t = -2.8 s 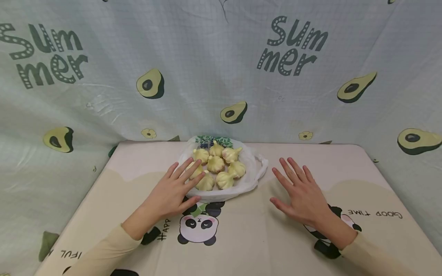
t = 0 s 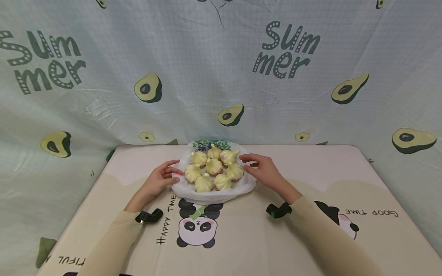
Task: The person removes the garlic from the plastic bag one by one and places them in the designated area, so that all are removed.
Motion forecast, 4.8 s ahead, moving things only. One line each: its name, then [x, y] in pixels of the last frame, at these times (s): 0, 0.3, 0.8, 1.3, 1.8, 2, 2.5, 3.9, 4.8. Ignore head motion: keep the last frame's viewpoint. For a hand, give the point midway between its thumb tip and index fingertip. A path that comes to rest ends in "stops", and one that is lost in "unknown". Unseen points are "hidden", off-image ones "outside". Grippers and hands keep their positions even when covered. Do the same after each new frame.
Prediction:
garlic bulb: [234, 172] [234, 172] [234, 172] [233, 174] [233, 173] [233, 173] [233, 172] [260, 155] [283, 160]
right hand: [239, 163] [234, 162] [228, 165] [227, 165] [227, 164] [227, 164] [228, 163] [259, 147] [284, 152]

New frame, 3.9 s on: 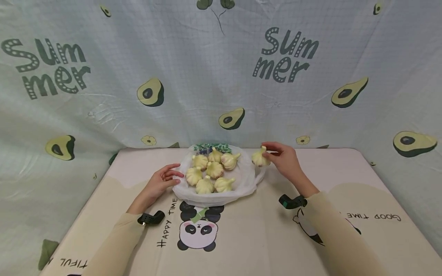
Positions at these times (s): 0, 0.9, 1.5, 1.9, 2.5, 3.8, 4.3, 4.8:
garlic bulb: [260, 158] [284, 162] stops
right hand: [259, 150] [284, 155] [283, 157] [283, 157] [283, 153] [246, 175] [236, 180] [231, 182]

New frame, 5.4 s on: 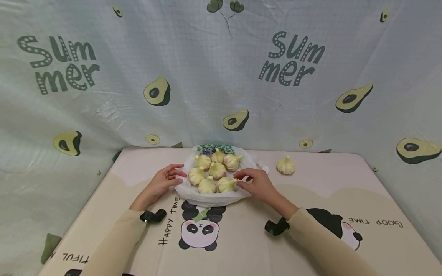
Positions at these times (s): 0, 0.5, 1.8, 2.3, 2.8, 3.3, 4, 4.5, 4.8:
garlic bulb: [226, 185] [235, 181] [259, 170] [277, 171] [294, 174] [305, 176] [310, 172] [307, 170] [305, 172]
right hand: [232, 180] [238, 174] [263, 160] [282, 160] [298, 163] [308, 165] [313, 162] [310, 162] [307, 163]

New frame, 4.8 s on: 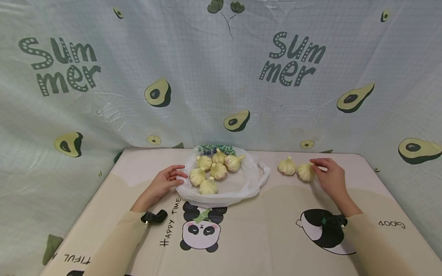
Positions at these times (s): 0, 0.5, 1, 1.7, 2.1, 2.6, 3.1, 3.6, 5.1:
right hand: [309, 163] [308, 164] [306, 166] [302, 169] [298, 165] [285, 161] [270, 158] [259, 154] [240, 158]

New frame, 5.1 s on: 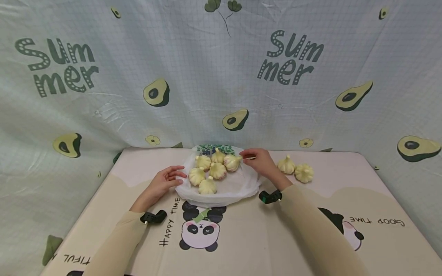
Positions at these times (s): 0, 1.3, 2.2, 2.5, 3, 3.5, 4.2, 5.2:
garlic bulb: [232, 163] [236, 164] [256, 162] [265, 164] [276, 170] [286, 176] [288, 179] [292, 182]
right hand: [239, 157] [240, 157] [259, 153] [267, 155] [279, 160] [287, 164] [286, 169] [287, 163]

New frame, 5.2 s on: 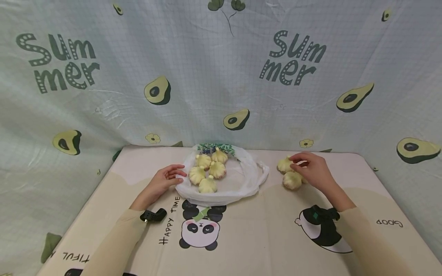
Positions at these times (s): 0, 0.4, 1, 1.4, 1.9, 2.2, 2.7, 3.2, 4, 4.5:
right hand: [287, 163] [279, 163] [260, 163] [244, 163] [230, 162] [223, 162] [211, 164] [209, 167] [212, 164] [217, 162]

